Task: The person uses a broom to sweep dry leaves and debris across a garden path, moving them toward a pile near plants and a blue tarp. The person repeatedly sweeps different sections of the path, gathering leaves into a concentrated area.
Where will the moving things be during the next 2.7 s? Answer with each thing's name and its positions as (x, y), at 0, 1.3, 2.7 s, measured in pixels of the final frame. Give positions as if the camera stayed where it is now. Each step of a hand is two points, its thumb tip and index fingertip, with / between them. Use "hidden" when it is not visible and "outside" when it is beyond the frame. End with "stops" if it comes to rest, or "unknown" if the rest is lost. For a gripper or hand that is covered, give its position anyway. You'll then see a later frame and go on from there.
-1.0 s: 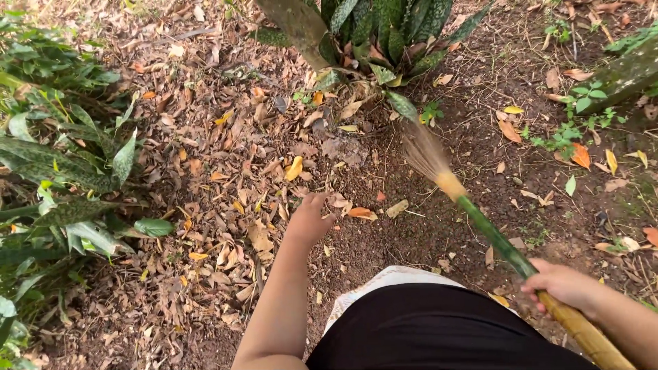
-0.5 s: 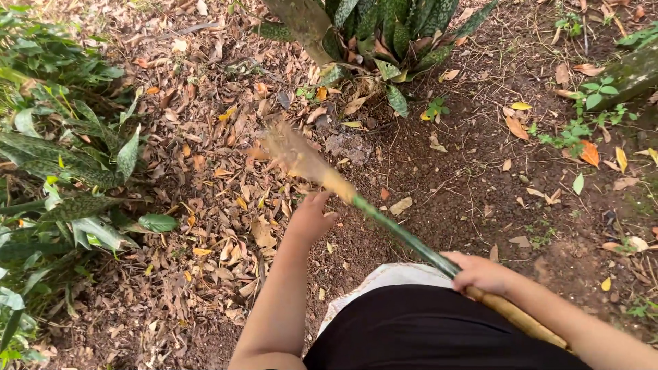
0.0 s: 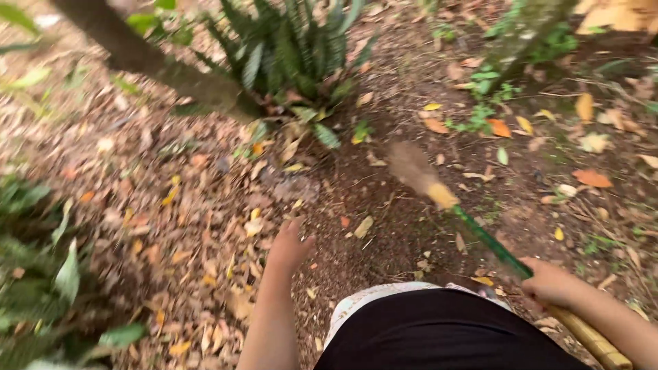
broom with green and bamboo handle: (491, 243) outside outside
left hand: (313, 237)/(303, 218) (520, 167)/(507, 152) (449, 225)/(437, 203)
right hand: (527, 289)/(509, 266) outside outside

